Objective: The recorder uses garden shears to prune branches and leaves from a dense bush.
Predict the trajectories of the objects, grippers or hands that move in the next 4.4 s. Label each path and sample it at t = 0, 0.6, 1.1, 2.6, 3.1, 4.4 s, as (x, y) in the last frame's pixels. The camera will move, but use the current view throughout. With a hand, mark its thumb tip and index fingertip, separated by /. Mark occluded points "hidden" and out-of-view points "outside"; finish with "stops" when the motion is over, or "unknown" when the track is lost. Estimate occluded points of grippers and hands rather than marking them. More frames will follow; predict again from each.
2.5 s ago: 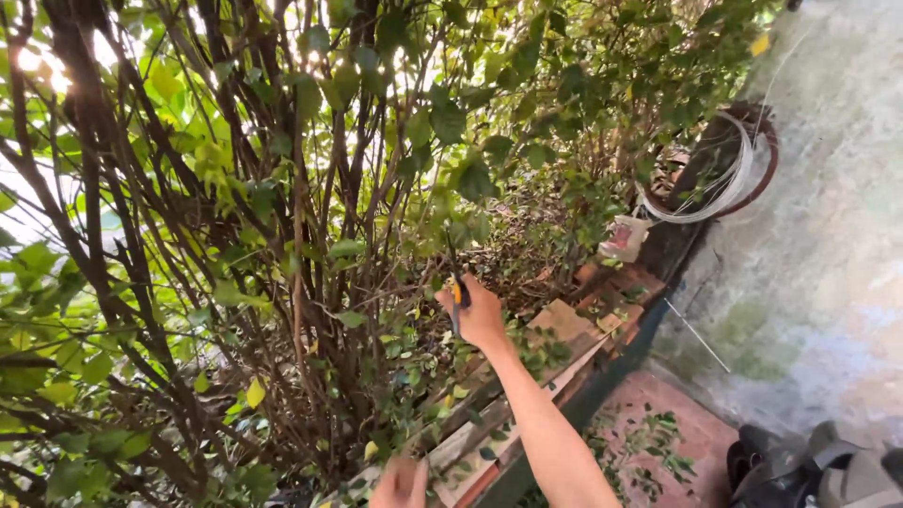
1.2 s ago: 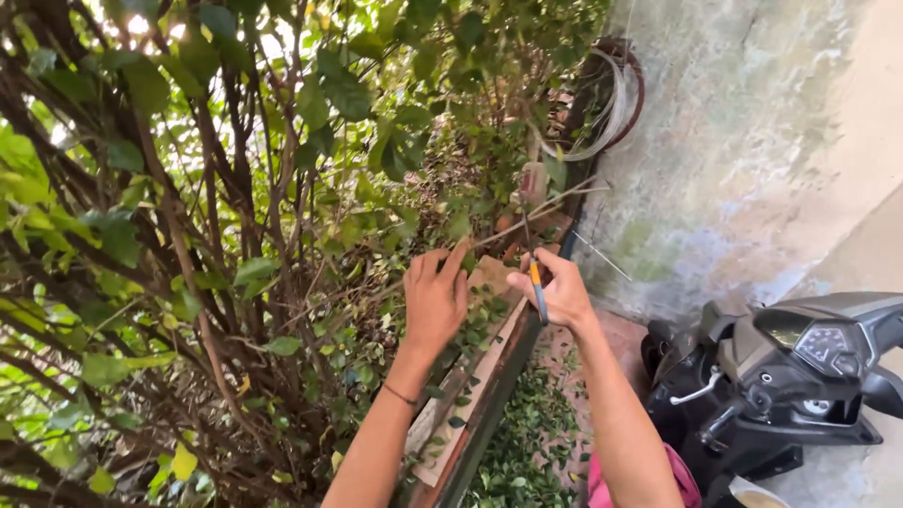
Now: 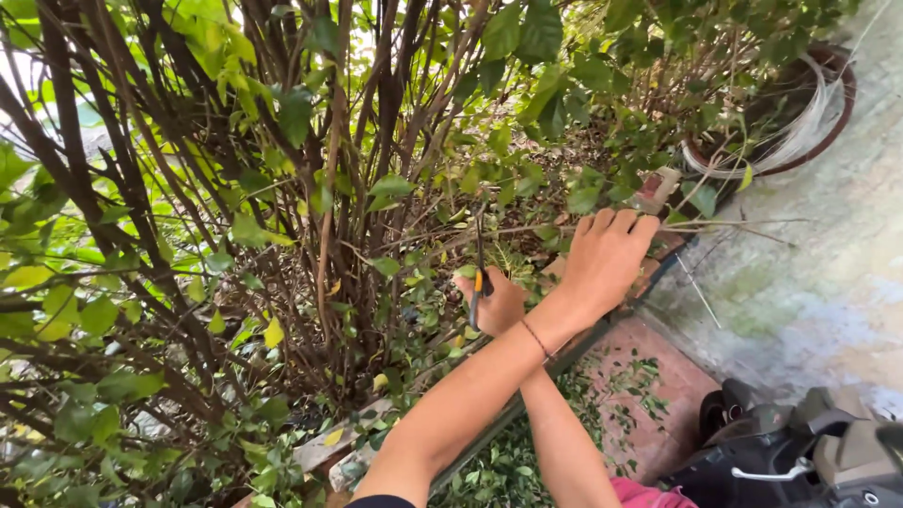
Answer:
garden shears with gray and orange handles: (480, 277) (493, 286) (502, 268) hidden (558, 481) (521, 352)
long thin branch with sparse leaves: (628, 226) (626, 220) (636, 232) (567, 456) hidden hidden
left hand: (646, 255)/(650, 225) (655, 257)/(655, 218) (643, 257)/(658, 228) (581, 475)/(575, 463) (559, 266)/(571, 220) (530, 290)/(532, 272)
right hand: (457, 278)/(482, 291) (465, 294)/(498, 284) (475, 271)/(504, 283) unknown

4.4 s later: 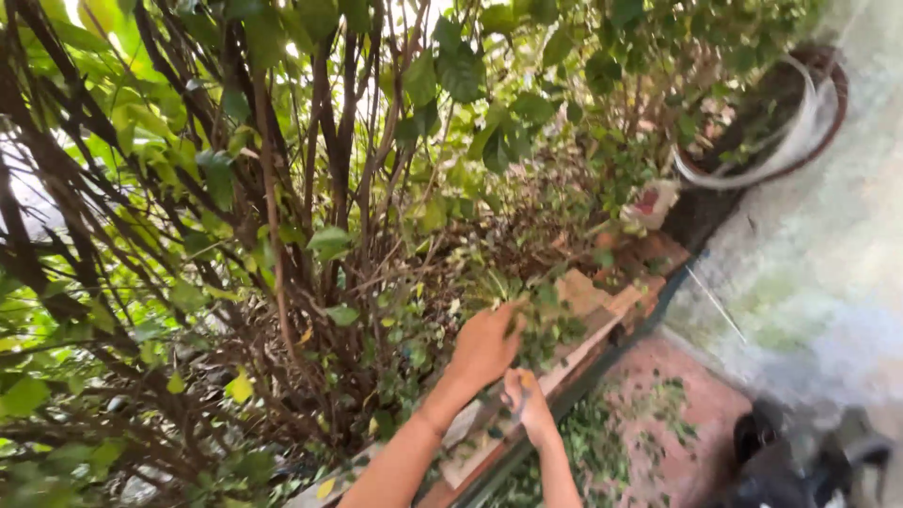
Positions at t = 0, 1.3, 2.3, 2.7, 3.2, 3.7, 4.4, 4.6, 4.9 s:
garden shears with gray and orange handles: (522, 387) (490, 300) (483, 255) (480, 235) (488, 219) (458, 193) (512, 223) (475, 243) (448, 200)
left hand: (516, 326)/(518, 306) (478, 379)/(467, 357) (538, 240)/(536, 231) (475, 173)/(500, 110) (396, 133)/(360, 92) (393, 164)/(359, 125) (425, 199)/(380, 162) (411, 201)/(398, 183) (399, 196)/(387, 169)
right hand: (500, 373)/(504, 373) (477, 308)/(472, 294) (452, 290)/(458, 271) (455, 248)/(464, 215) (470, 225)/(473, 228) (425, 217)/(459, 178) (484, 227)/(494, 226) (450, 260)/(463, 251) (422, 213)/(445, 230)

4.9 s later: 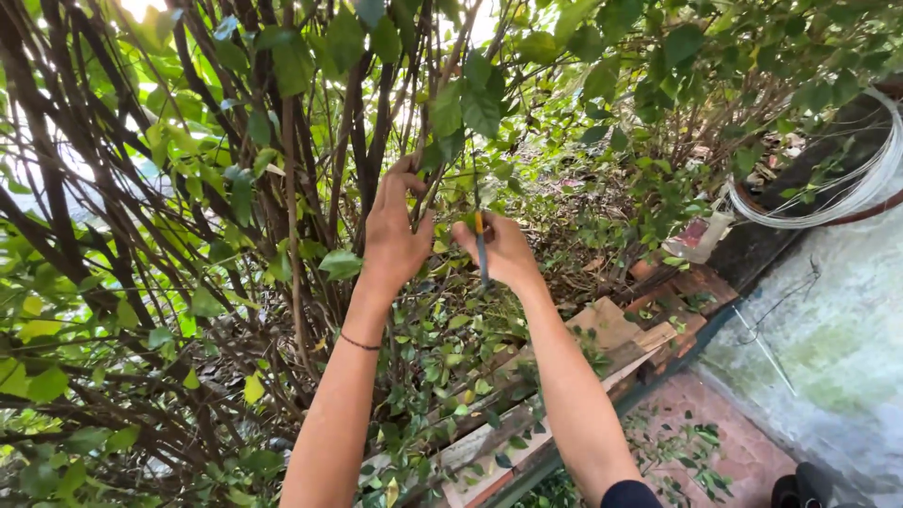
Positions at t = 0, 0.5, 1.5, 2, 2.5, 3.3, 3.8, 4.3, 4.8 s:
garden shears with gray and orange handles: (478, 219) (504, 232) (496, 203) (485, 180) (478, 242) (476, 257) (478, 241) (489, 227) (536, 304)
left hand: (427, 212)/(417, 186) (421, 213)/(409, 188) (441, 222)/(434, 212) (441, 221)/(431, 215) (442, 225)/(428, 206) (440, 223)/(431, 204) (418, 224)/(435, 203) (436, 226)/(455, 205) (437, 239)/(452, 220)
right hand: (451, 230)/(473, 248) (470, 249)/(513, 226) (516, 223)/(479, 238) (478, 204)/(469, 218) (501, 264)/(456, 272) (478, 286)/(449, 282) (462, 253)/(456, 270) (466, 233)/(466, 246) (503, 300)/(521, 309)

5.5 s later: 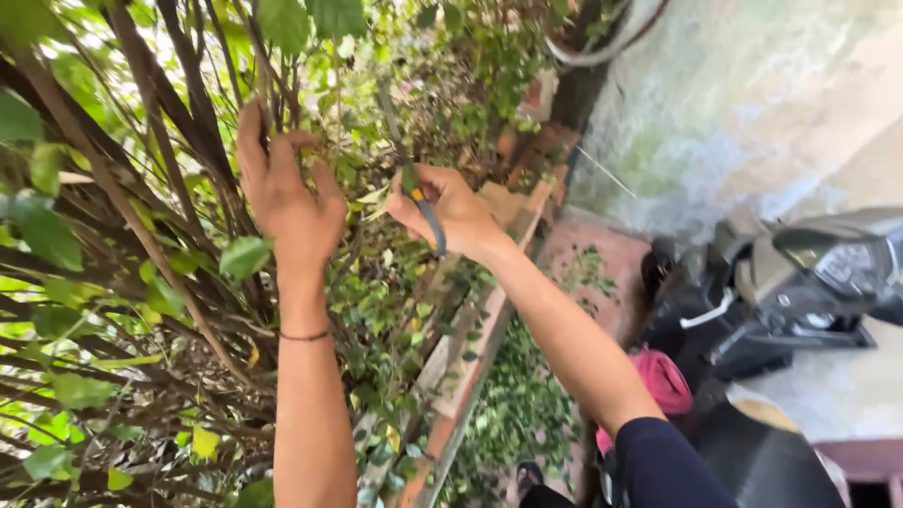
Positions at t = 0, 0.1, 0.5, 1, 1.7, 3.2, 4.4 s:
garden shears with gray and orange handles: (409, 178) (418, 150) (464, 82) (439, 1) (458, 84) (373, 12) outside
left hand: (308, 159)/(306, 144) (311, 152)/(304, 137) (304, 137)/(292, 132) (283, 150)/(270, 155) (277, 145)/(268, 148) (287, 147)/(276, 151) (289, 147)/(279, 154)
right hand: (391, 201)/(399, 204) (401, 179)/(400, 172) (438, 104)/(444, 85) (418, 18)/(439, 31) (428, 107)/(446, 78) (337, 44)/outside outside

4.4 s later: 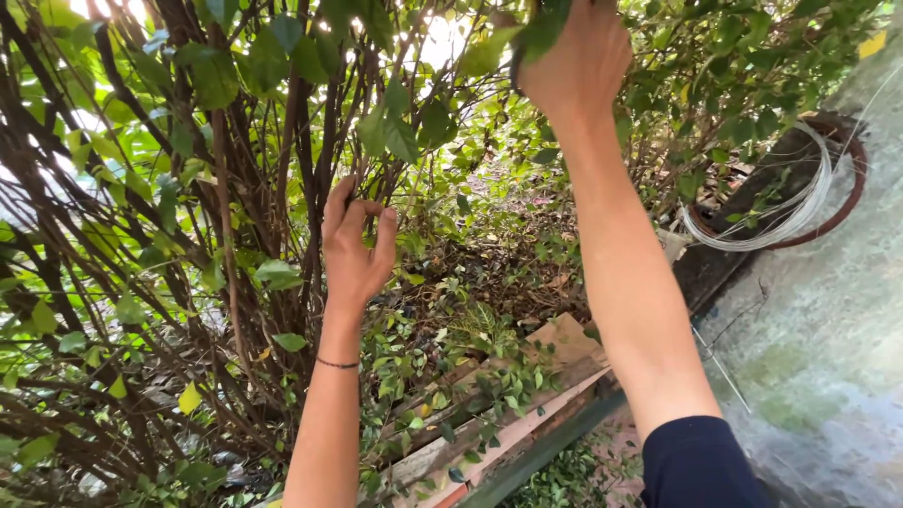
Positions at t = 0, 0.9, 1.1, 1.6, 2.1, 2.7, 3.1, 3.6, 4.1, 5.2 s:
garden shears with gray and orange handles: (522, 35) (475, 105) (430, 67) (476, 97) (447, 60) (422, 6) outside outside (540, 161) (473, 44)
left hand: (386, 210)/(378, 211) (386, 207)/(374, 207) (385, 208)/(375, 207) (383, 207)/(373, 207) (384, 209)/(375, 208) (383, 209)/(375, 209) (384, 209)/(377, 210) (386, 207)/(378, 207) (387, 207)/(380, 207) (395, 200)/(385, 193)
right hand: (526, 27)/outside (478, 121)/(518, 79) (439, 84)/(474, 51) (457, 125)/(496, 84) (448, 101)/(476, 53) (404, 65)/outside (384, 1)/outside (396, 24)/outside (479, 171)/(535, 134) (432, 66)/(484, 67)

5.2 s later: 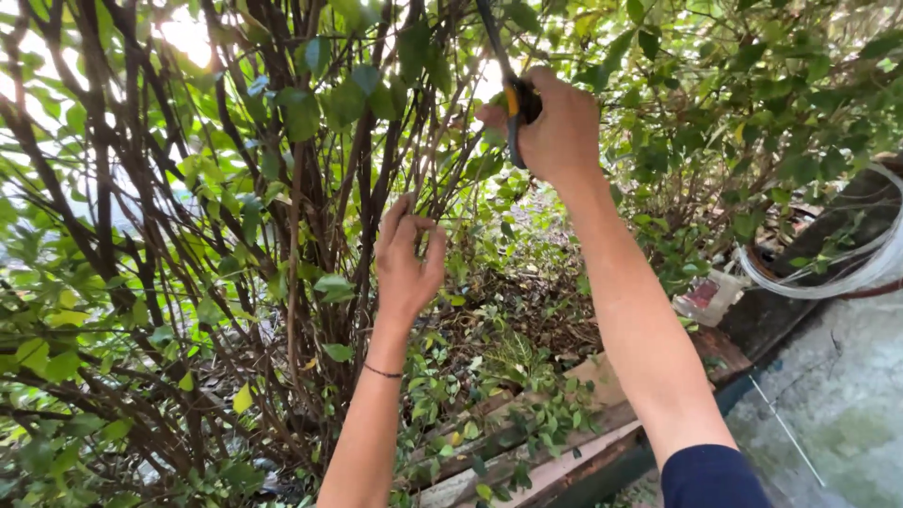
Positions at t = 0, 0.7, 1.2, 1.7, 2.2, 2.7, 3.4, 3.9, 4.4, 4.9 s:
garden shears with gray and orange handles: (511, 87) (464, 66) (529, 208) (492, 179) (553, 210) (531, 122) (544, 138) (532, 85) (545, 186) (606, 63)
left hand: (436, 228)/(427, 222) (435, 137)/(430, 146) (429, 166)/(432, 153) (448, 197)/(436, 176) (441, 198)/(438, 180) (437, 196)/(435, 173) (433, 194)/(432, 169) (434, 197)/(430, 167) stops
right hand: (472, 108)/(521, 107) (432, 80)/(474, 64) (495, 236)/(547, 190) (463, 214)/(518, 165) (508, 216)/(541, 210) (488, 125)/(519, 148) (524, 170)/(528, 167) (490, 115)/(515, 123) (508, 227)/(537, 201) (574, 94)/(601, 112)

